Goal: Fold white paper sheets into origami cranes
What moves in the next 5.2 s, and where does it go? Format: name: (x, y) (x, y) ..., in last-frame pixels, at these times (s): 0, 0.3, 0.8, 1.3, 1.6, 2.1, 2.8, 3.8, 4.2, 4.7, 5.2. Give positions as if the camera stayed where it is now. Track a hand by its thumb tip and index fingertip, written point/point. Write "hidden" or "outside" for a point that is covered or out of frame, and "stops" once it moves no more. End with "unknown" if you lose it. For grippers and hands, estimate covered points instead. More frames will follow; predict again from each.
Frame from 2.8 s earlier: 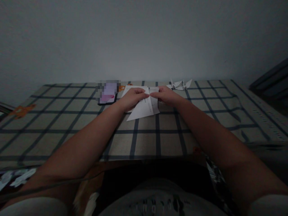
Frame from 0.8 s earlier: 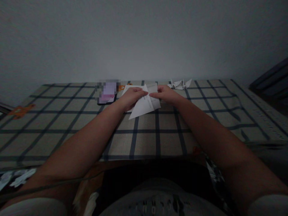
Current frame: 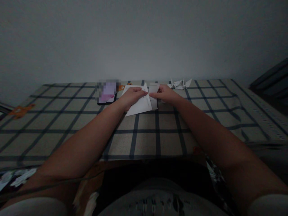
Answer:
narrow white paper strip: (154, 95) (154, 94) (154, 93) (154, 93) (154, 92) (154, 92) (153, 91) (153, 89) (154, 92) (152, 87) (154, 91)

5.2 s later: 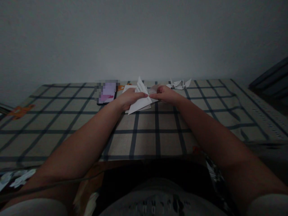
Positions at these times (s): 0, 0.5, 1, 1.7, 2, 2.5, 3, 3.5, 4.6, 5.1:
narrow white paper strip: (153, 91) (151, 88) (151, 88) (151, 85) (155, 89) (154, 80) (156, 79) (153, 84) (148, 81) (152, 84)
left hand: (147, 97)/(147, 96) (148, 100)/(148, 96) (148, 98)/(147, 94) (148, 98)/(148, 94) (148, 97)/(147, 94) (147, 91)/(145, 82) unknown
right hand: (148, 97)/(151, 97) (149, 98)/(149, 98) (149, 97)/(152, 97) (148, 97)/(148, 96) (149, 97)/(151, 96) (149, 95)/(150, 95) (148, 92)/(148, 91) (147, 90)/(150, 92) (148, 94)/(150, 96) (146, 92)/(150, 92)

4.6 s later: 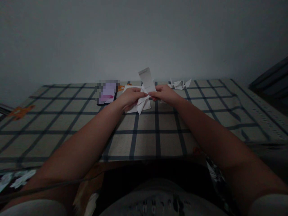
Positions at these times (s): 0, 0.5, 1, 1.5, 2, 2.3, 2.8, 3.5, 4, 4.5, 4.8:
white printed paper sheet: (142, 100) (143, 97) (143, 96) (138, 91) (142, 94) (141, 90) (144, 86) (148, 83) (144, 87) stops
narrow white paper strip: (148, 81) (152, 84) (151, 96) (156, 70) (163, 90) (164, 90) (169, 87) hidden hidden hidden hidden
left hand: (147, 96)/(148, 95) (146, 93)/(147, 91) (147, 95)/(148, 92) (140, 89)/(140, 85) (141, 88)/(144, 85) (137, 84)/(143, 82) (141, 82)/(147, 84) (140, 87)/(143, 82) (138, 87)/(140, 81) (134, 86)/(139, 83) (134, 76)/(144, 82)
right hand: (148, 94)/(150, 96) (146, 93)/(150, 92) (148, 95)/(149, 94) (157, 80)/(159, 85) (167, 97)/(172, 99) (162, 91)/(165, 92) (147, 95)/(147, 95) (157, 83)/(157, 85) (156, 89)/(156, 73) (152, 96)/(147, 94) (149, 93)/(150, 97)

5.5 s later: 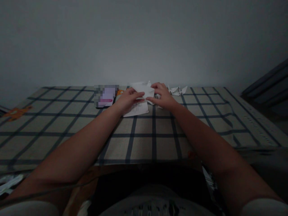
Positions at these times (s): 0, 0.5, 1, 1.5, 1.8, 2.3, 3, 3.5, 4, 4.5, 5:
white printed paper sheet: (143, 90) (143, 90) (141, 91) (142, 93) (143, 91) (145, 93) (145, 94) (145, 94) (148, 91) (150, 89) (148, 89)
left hand: (145, 93)/(144, 91) (148, 98)/(146, 91) (149, 99)/(148, 95) (149, 100)/(148, 97) (147, 96)/(146, 90) (147, 97)/(146, 91) (147, 97)/(146, 92) (147, 99)/(147, 93) (147, 95)/(145, 98) (148, 95)/(146, 98) (145, 92)/(143, 95)
right hand: (146, 99)/(148, 97) (147, 99)/(148, 101) (146, 100)/(144, 100) (147, 96)/(150, 100) (149, 88)/(150, 87) (149, 89)/(150, 92) (150, 89)/(150, 93) (150, 90)/(151, 93) (154, 86)/(155, 88) (156, 83)/(157, 87) (155, 83)/(156, 88)

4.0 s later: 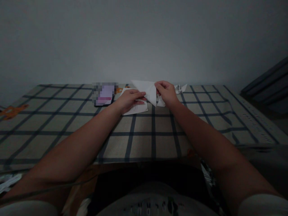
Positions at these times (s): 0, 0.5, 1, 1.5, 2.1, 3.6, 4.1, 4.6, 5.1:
white printed paper sheet: (148, 89) (149, 87) (147, 87) (145, 89) (146, 86) (152, 80) (142, 93) stops
left hand: (146, 93)/(144, 96) (147, 93)/(145, 96) (145, 90)/(142, 93) (141, 91)/(138, 94) (145, 90)/(144, 96) (148, 96)/(148, 95) (143, 87)/(142, 91) (143, 88)/(140, 92) (141, 85)/(138, 90)
right hand: (154, 84)/(154, 86) (156, 81)/(156, 85) (154, 81)/(155, 86) (152, 83)/(152, 88) (152, 85)/(153, 88) (159, 77)/(159, 82) (149, 89)/(151, 93) (147, 89)/(149, 93) (149, 91)/(150, 94)

